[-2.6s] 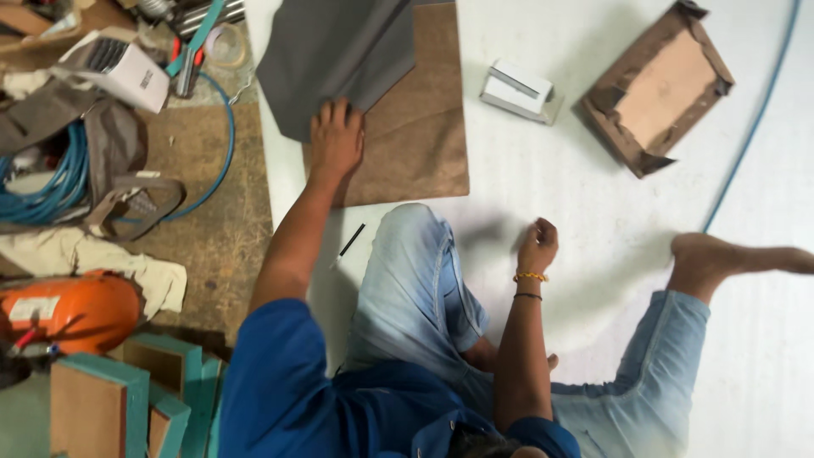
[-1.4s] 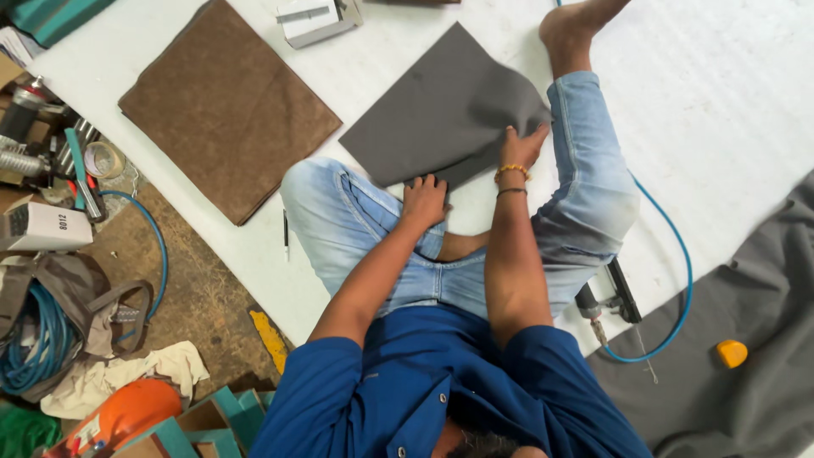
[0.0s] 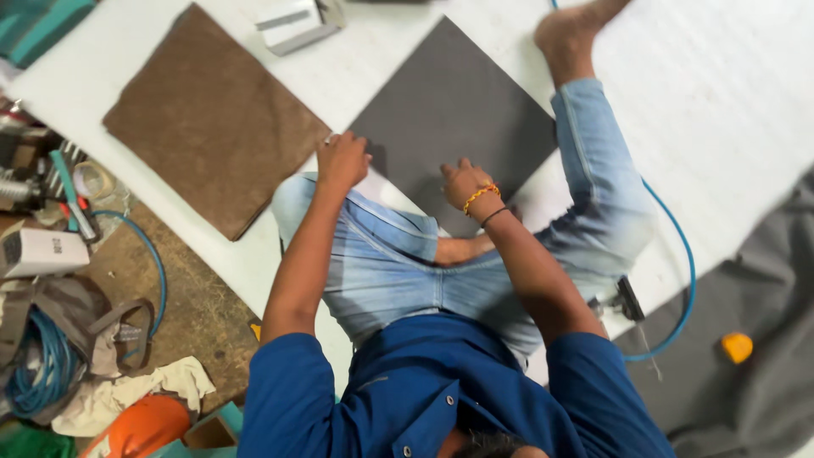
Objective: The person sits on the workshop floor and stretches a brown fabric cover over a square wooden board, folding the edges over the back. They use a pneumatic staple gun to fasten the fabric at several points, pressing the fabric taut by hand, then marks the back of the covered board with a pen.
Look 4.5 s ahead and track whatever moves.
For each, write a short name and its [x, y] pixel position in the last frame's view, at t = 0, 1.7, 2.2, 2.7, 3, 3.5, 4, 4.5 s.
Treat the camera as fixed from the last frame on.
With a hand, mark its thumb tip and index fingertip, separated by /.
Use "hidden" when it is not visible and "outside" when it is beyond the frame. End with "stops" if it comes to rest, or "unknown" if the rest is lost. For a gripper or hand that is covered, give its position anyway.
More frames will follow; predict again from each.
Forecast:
square wooden board with teal foam: hidden hidden hidden hidden outside [409, 145] [433, 192] [448, 104]
left hand: [371, 150]/[364, 140] [278, 267]/[267, 262] [272, 262]/[257, 255] [278, 266]/[262, 258] [269, 260]/[248, 249] [245, 206]/[223, 198] [417, 115]/[422, 62] [386, 96]/[356, 85]

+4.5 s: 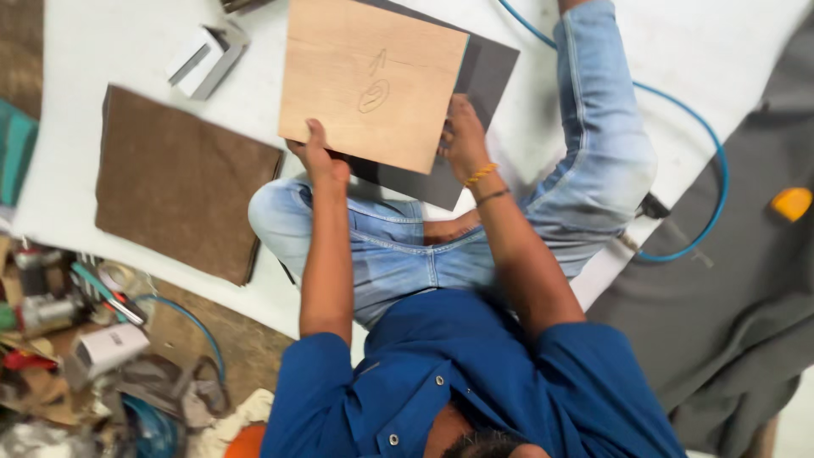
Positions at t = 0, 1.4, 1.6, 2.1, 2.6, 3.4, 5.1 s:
grey-backed brown fabric sheet: [413, 99] [413, 99] [413, 99] [413, 99] [413, 99] [413, 99] [421, 119]
square wooden board with teal foam: [371, 84] [407, 113] [409, 113] [409, 112] [411, 108] [422, 105] [417, 118]
left hand: [307, 105]/[280, 104] [355, 91]/[341, 89] [354, 90]/[341, 88] [353, 88]/[339, 86] [355, 96]/[336, 92] [366, 103]/[350, 98] [330, 68]/[318, 70]
right hand: [464, 91]/[452, 89] [454, 119]/[470, 122] [454, 118]/[469, 121] [453, 115]/[468, 116] [454, 115]/[469, 114] [468, 117]/[483, 112] [486, 115]/[498, 126]

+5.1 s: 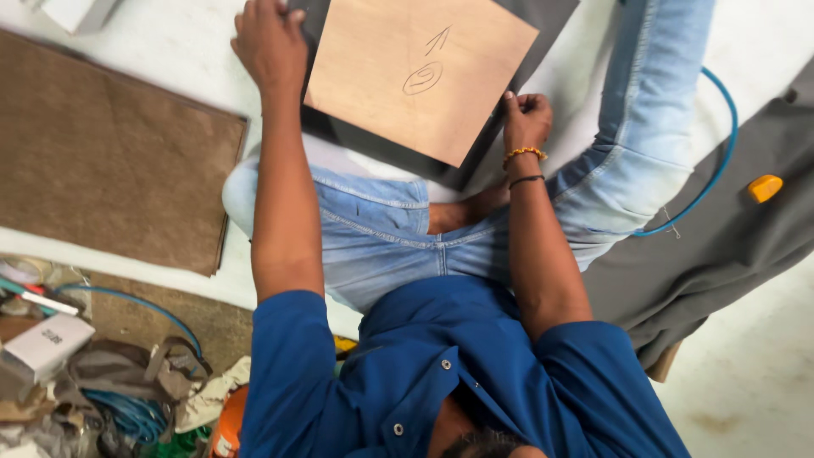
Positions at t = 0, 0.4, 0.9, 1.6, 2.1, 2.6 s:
grey-backed brown fabric sheet: [426, 74] [409, 54] [405, 67] [403, 63] [389, 70] [394, 74]
square wooden board with teal foam: [417, 66] [410, 49] [402, 63] [403, 57] [394, 59] [401, 60]
left hand: outside [482, 67]/[477, 16] [505, 54]/outside [512, 61]/[508, 4] [499, 85]/[508, 3] [498, 79]/[542, 17]
right hand: [507, 75]/[517, 90] [492, 77]/[507, 86] [500, 95]/[502, 111] [476, 94]/[476, 88] [552, 186]/[552, 166] [610, 183]/[627, 162]

